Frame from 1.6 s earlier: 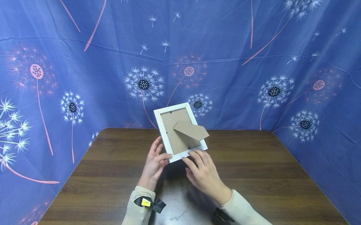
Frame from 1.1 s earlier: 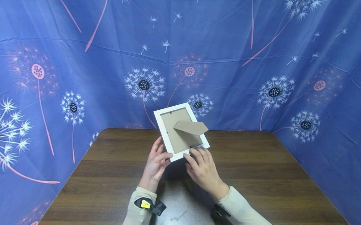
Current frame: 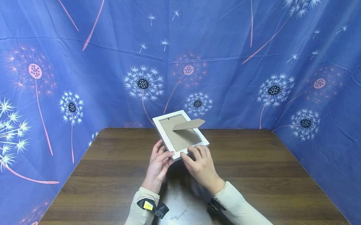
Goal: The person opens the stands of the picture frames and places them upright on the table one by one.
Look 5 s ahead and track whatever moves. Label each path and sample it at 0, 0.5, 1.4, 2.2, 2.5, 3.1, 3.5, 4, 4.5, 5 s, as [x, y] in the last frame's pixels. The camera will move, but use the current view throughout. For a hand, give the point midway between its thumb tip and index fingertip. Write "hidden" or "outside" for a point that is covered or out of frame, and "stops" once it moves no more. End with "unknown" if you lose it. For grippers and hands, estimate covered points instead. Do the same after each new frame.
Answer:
light blue picture frame: [180, 134] [182, 135] [184, 140] [180, 141] [177, 139] [175, 145] [178, 142] [181, 134] [185, 130] [185, 129]
right hand: [186, 157] [185, 157] [186, 157] [192, 150] [194, 146] [201, 142] [206, 140] [211, 139] [214, 140] [211, 144]

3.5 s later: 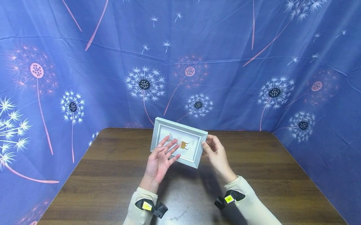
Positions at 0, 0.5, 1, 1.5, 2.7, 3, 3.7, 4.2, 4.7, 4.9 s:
light blue picture frame: [179, 142] [183, 134] [186, 130] [186, 130] [182, 135] [182, 137] [183, 141] [186, 145] [187, 149] [188, 149]
left hand: [170, 142] [169, 145] [169, 146] [170, 144] [170, 145] [169, 146] [169, 148] [170, 150] stops
right hand: [207, 141] [212, 140] [215, 141] [212, 145] [206, 154] [206, 154] [207, 153] [207, 155] [212, 154] [212, 153]

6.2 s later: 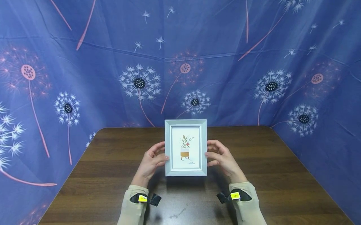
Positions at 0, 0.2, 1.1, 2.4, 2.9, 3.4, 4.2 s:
right hand: [209, 150] [208, 151] [206, 150] [204, 153] [203, 155] stops

